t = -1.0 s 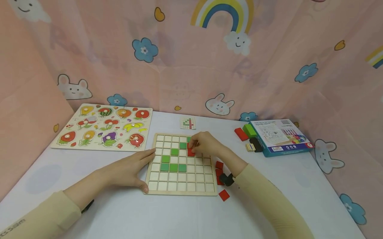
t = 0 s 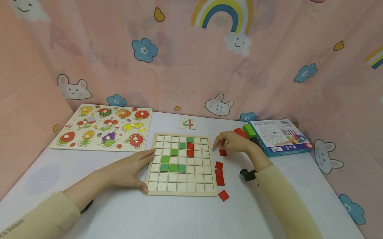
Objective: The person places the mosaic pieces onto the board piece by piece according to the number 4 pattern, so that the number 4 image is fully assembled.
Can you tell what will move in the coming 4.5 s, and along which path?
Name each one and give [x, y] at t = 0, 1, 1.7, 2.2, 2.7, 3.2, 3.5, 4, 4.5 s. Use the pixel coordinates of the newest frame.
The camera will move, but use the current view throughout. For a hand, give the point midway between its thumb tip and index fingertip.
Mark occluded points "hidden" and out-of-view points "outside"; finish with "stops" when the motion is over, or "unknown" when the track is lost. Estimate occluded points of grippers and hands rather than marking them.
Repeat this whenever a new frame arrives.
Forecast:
red square mosaic tile: [223, 153] [224, 152] [197, 155] [190, 160] stops
red square mosaic tile: [219, 165] [219, 165] [219, 165] [219, 165] [219, 165] [219, 165] [219, 165] [221, 162] [214, 158]
right hand: [220, 148] [225, 151] [197, 154] [192, 158] [199, 158] [220, 161] [219, 165] [222, 164] [213, 158]

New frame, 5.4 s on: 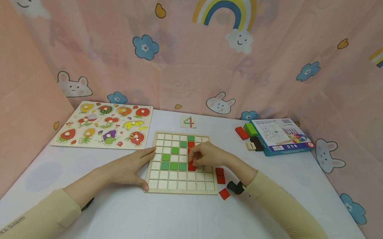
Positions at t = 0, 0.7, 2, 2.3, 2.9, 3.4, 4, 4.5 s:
red square mosaic tile: [220, 172] [220, 172] [220, 163] [205, 162] [192, 175] stops
right hand: [192, 164] [205, 162] [220, 162] [204, 162] [192, 173] [192, 174] [218, 172] [220, 180]

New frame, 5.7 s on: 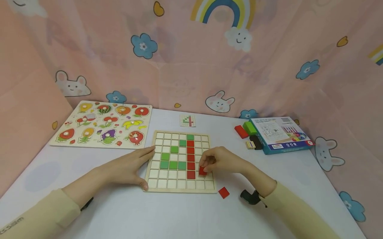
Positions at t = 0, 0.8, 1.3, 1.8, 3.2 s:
red square mosaic tile: [203, 171] [192, 185] stops
red square mosaic tile: [224, 193] [224, 193] [224, 193] [224, 193] [211, 165]
right hand: [203, 170] [192, 183] [203, 178] [222, 187] [211, 165]

